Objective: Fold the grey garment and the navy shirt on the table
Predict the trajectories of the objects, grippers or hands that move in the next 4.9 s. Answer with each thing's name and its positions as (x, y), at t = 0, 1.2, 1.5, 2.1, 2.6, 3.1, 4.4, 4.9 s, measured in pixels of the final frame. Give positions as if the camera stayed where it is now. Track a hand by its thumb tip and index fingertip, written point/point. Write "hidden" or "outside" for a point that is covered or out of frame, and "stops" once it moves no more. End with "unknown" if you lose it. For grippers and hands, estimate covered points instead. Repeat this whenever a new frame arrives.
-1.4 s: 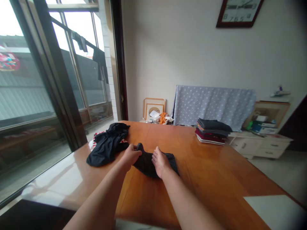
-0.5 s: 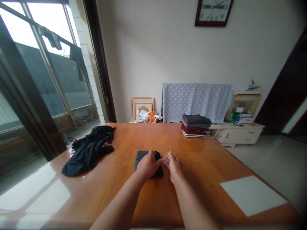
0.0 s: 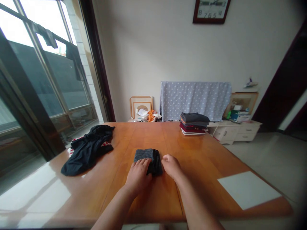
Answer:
dark grey heathered garment: (148, 161) (151, 164) (148, 190) outside outside outside outside (170, 192)
left hand: (149, 173)/(153, 162) (144, 168)/(146, 158) (144, 183)/(144, 177) outside/(141, 215) outside outside outside (157, 181)/(157, 177)
right hand: (163, 161)/(162, 161) (155, 165)/(157, 154) (149, 193)/(150, 162) outside/(150, 214) outside outside outside (187, 186)/(183, 180)

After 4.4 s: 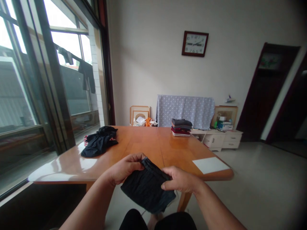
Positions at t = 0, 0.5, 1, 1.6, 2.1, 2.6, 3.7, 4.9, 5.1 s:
dark grey heathered garment: (148, 187) (158, 153) (159, 157) (158, 157) (156, 158) (156, 158) (155, 159) (158, 157) (157, 156)
left hand: (145, 168)/(147, 163) (151, 146)/(151, 145) (145, 167)/(150, 163) (147, 163)/(147, 160) (146, 164)/(147, 161) (149, 157)/(153, 151) (149, 152)/(151, 151) (146, 153)/(148, 150) (146, 149)/(148, 147)
right hand: (165, 188)/(158, 182) (167, 151)/(166, 149) (166, 169)/(162, 163) (165, 159)/(162, 156) (159, 154)/(158, 155) (156, 156)/(156, 154) (158, 151)/(156, 149) (152, 165)/(150, 160) (151, 165)/(150, 160)

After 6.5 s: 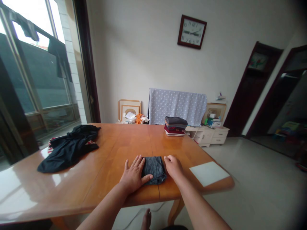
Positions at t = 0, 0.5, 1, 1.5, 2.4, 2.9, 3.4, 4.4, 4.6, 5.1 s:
dark grey heathered garment: (153, 170) (153, 170) (151, 170) (151, 168) (148, 172) (150, 171) (146, 175) (157, 168) stops
right hand: (165, 157)/(166, 165) (161, 155)/(162, 160) (146, 162)/(150, 156) unknown

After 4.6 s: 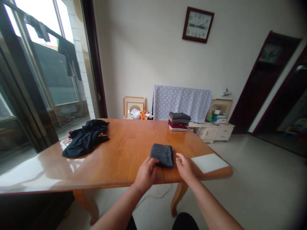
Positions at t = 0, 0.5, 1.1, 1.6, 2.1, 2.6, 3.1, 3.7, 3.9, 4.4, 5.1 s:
left hand: (154, 168)/(159, 164) (156, 165)/(161, 160) (150, 165)/(156, 157) (154, 162)/(153, 156) (153, 161)/(152, 156) (152, 161)/(152, 156) (150, 162)/(151, 155) (149, 162)/(149, 156) (146, 159)/(148, 153) (158, 165)/(161, 162) (159, 167)/(160, 162)
right hand: (179, 159)/(176, 154) (178, 163)/(174, 159) (166, 151)/(167, 146) stops

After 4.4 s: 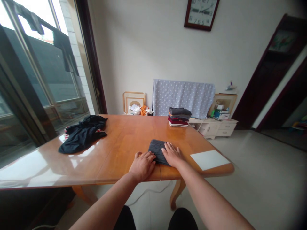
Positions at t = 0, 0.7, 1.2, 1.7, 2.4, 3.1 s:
left hand: (154, 162)/(158, 159) (155, 164)/(156, 159) (156, 166)/(156, 159) (156, 168)/(156, 159) (156, 168)/(156, 158) (146, 155)/(148, 153)
right hand: (163, 149)/(166, 143) (154, 137)/(155, 140) (152, 140)/(151, 142) (151, 137)/(151, 140) (169, 140)/(167, 141) (166, 164)/(164, 160)

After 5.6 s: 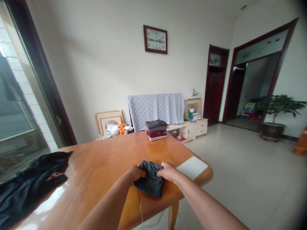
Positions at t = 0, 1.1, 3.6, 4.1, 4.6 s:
dark grey heathered garment: (151, 178) (164, 147) (164, 142) stops
left hand: (145, 177)/(145, 174) (158, 143)/(156, 138) (162, 141)/(161, 140) stops
right hand: (159, 176)/(160, 172) (167, 142)/(167, 140) (167, 138)/(165, 137) (167, 139)/(166, 138) unknown

